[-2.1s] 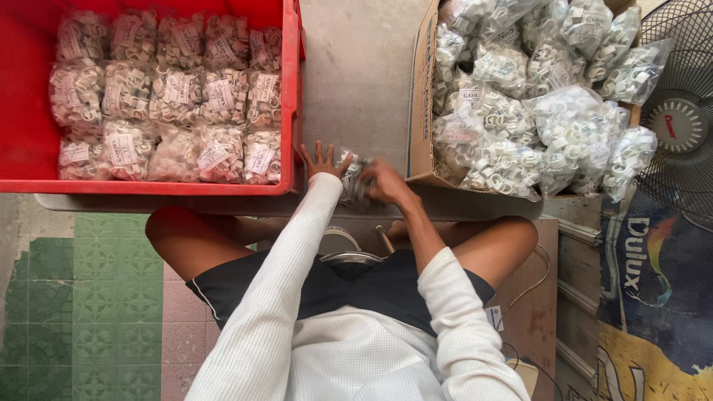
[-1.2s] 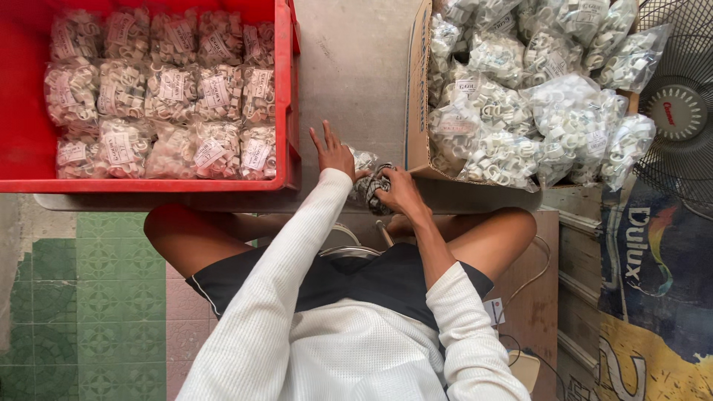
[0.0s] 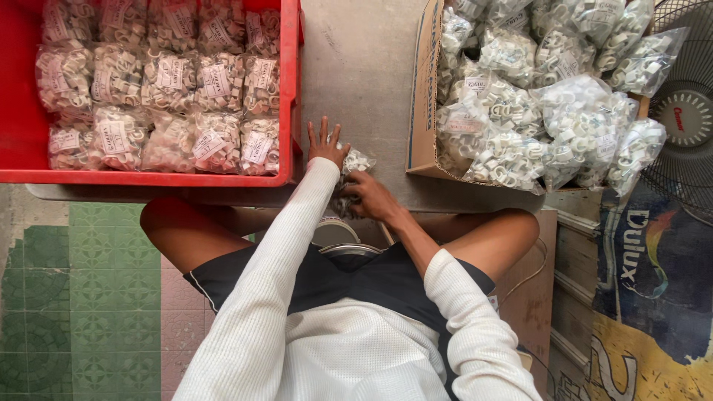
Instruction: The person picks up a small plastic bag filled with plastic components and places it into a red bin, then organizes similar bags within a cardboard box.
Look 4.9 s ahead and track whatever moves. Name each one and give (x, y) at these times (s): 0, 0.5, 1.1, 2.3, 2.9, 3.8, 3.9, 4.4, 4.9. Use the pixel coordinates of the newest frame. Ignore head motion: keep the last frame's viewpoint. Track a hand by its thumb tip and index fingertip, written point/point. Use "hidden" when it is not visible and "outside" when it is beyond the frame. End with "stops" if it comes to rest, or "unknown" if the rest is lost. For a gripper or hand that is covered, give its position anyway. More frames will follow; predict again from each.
black and white checked cloth: (348, 199) (361, 183) (376, 178) (370, 169) (372, 174) (374, 168) (374, 178) (373, 172) (370, 183)
left hand: (343, 152)/(350, 146) (342, 156)/(349, 148) (345, 168)/(355, 149) (340, 170)/(358, 150) (338, 167)/(355, 152) (363, 181)/(339, 152) (347, 163)/(341, 154) (344, 157)/(344, 150) (343, 159)/(347, 152)
right hand: (350, 205)/(339, 195) (368, 185)/(359, 171) (364, 180)/(368, 174) (364, 169)/(366, 156) (362, 171)/(362, 163) (371, 163)/(373, 151) (366, 172)/(367, 164) (368, 164)/(366, 159) (365, 173)/(359, 169)

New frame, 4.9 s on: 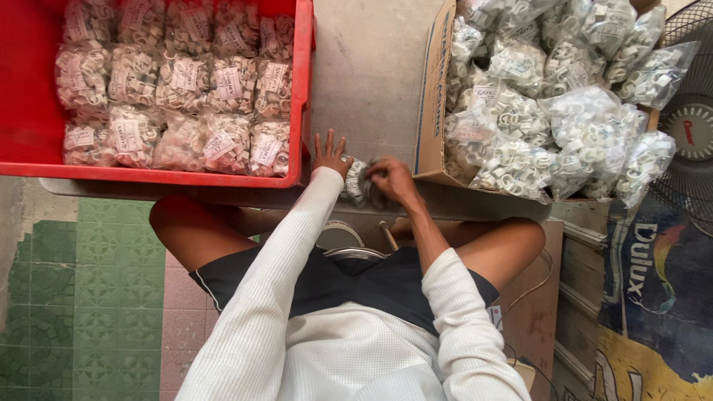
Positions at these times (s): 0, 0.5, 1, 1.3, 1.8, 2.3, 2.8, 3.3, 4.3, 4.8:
small clear bag of white plastic clips: (355, 180) (352, 184) (353, 180) (356, 179) (357, 176) (359, 181) (366, 151) (362, 155) (356, 175) (358, 174)
black and white checked cloth: (374, 187) (374, 187) (380, 180) (362, 181) (374, 197) (384, 174) (382, 176) (384, 196) (374, 169) (386, 156)
left hand: (348, 162)/(352, 156) (350, 166)/(357, 158) (350, 175)/(360, 160) (344, 165)/(351, 152) (352, 161)/(351, 153) (357, 159)/(340, 149) (351, 144)/(351, 140) (360, 168)/(352, 159) (348, 184)/(355, 150) (349, 188)/(356, 150)
right hand: (370, 177)/(364, 173) (367, 176)/(366, 167) (371, 182)/(373, 163) (354, 198)/(357, 167) (361, 194)/(355, 183) (374, 165)/(384, 158) (370, 169)/(378, 146) (383, 184)/(377, 175) (380, 179)/(369, 162) (388, 164)/(387, 142)

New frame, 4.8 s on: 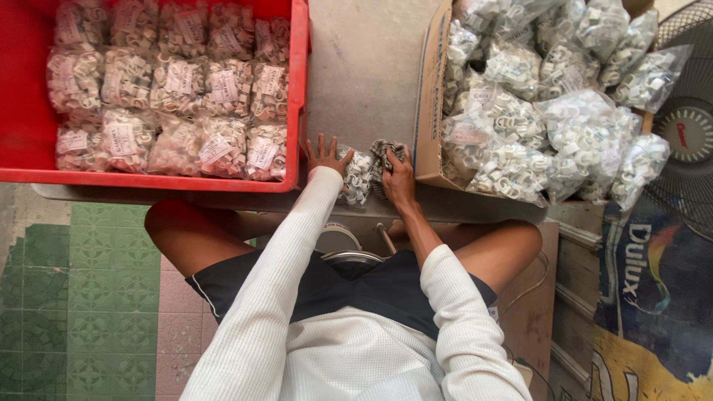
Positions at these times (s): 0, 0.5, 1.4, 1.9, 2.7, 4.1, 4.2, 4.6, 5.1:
black and white checked cloth: (383, 159) (369, 171) (389, 175) (374, 185) (379, 174) (380, 169) (361, 184) (372, 174) (365, 178)
left hand: (346, 191)/(353, 153) (345, 187)/(355, 153) (357, 177)/(345, 154) (344, 168)/(352, 155) (342, 172)/(332, 157) (343, 159)/(350, 151) (345, 159)/(350, 150) stops
right hand: (385, 167)/(384, 145) (373, 190)/(353, 168) (392, 175)/(393, 157) (373, 217)/(347, 202) (382, 188)/(373, 167) (385, 178)/(376, 157) (365, 202)/(346, 191) (375, 193)/(361, 173) (373, 196)/(355, 183)

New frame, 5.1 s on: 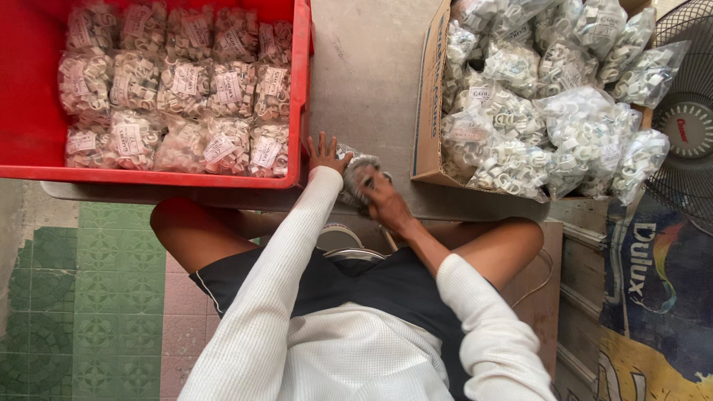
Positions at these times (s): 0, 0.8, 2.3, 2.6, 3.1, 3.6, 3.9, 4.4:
small clear bag of white plastic clips: (351, 174) (355, 179) (354, 188) (359, 182) (358, 185) (356, 172) (353, 183) (353, 174)
black and white checked cloth: (363, 178) (372, 174) (371, 167) (372, 199) (369, 208) (368, 152) (374, 148) (378, 180)
left hand: (347, 158)/(349, 151) (350, 157)/(346, 149) (351, 169)/(346, 158) (352, 175)/(356, 166) (350, 166)/(348, 158) (354, 170)/(342, 154) (351, 169)/(345, 155) (338, 162)/(341, 149)
right hand: (372, 197)/(354, 184) (380, 193)/(370, 179) (358, 175)/(359, 161) (363, 210)/(360, 196) (364, 218)/(366, 209) (366, 158)/(368, 146) (374, 152)/(377, 140) (361, 211)/(357, 193)

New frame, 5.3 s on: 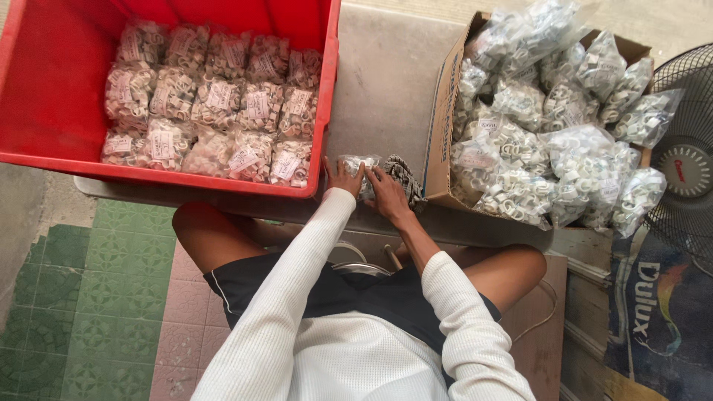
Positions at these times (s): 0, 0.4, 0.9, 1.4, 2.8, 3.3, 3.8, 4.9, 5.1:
small clear bag of white plastic clips: (358, 174) (369, 181) (365, 162) (366, 157) (250, 54) (55, 73) (60, 89) (88, 71) (83, 64)
left hand: (359, 176)/(362, 165) (353, 164)/(365, 132) (376, 158)/(352, 156) (354, 163)/(364, 147) (305, 77)/(302, 13) (111, 64)/(83, 64) (121, 112)/(127, 98) (158, 117)/(156, 98) (150, 115)/(155, 98)
right hand: (368, 201)/(365, 167) (372, 173)/(384, 153) (363, 187)/(370, 157) (379, 173)/(366, 147) (292, 99)/(298, 25) (125, 121)/(96, 66) (126, 133)/(107, 93) (163, 135)/(135, 81) (155, 123)/(132, 83)

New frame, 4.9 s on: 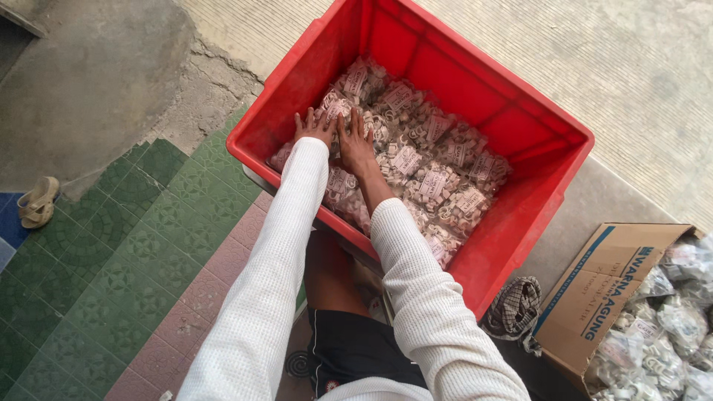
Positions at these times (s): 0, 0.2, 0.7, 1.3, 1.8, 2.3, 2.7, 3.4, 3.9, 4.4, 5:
small clear bag of white plastic clips: (333, 116) (331, 107) (346, 114) (398, 192) stops
small clear bag of white plastic clips: outside outside outside outside outside outside outside outside (700, 395) (702, 367) (529, 288)
left hand: (328, 138)/(334, 120) (323, 135)/(333, 119) (366, 127)/(362, 121) (627, 259)/(629, 250) (699, 377)/(709, 358) outside outside (691, 397)/(686, 376) (667, 391)/(689, 372) (635, 372)/(677, 321) (501, 293)/(508, 267)
right hand: (332, 165)/(339, 114) (332, 152)/(335, 112) (369, 157)/(362, 126) (628, 299)/(640, 278) outside outside outside outside (699, 393)/outside outside (519, 295)/(546, 274)

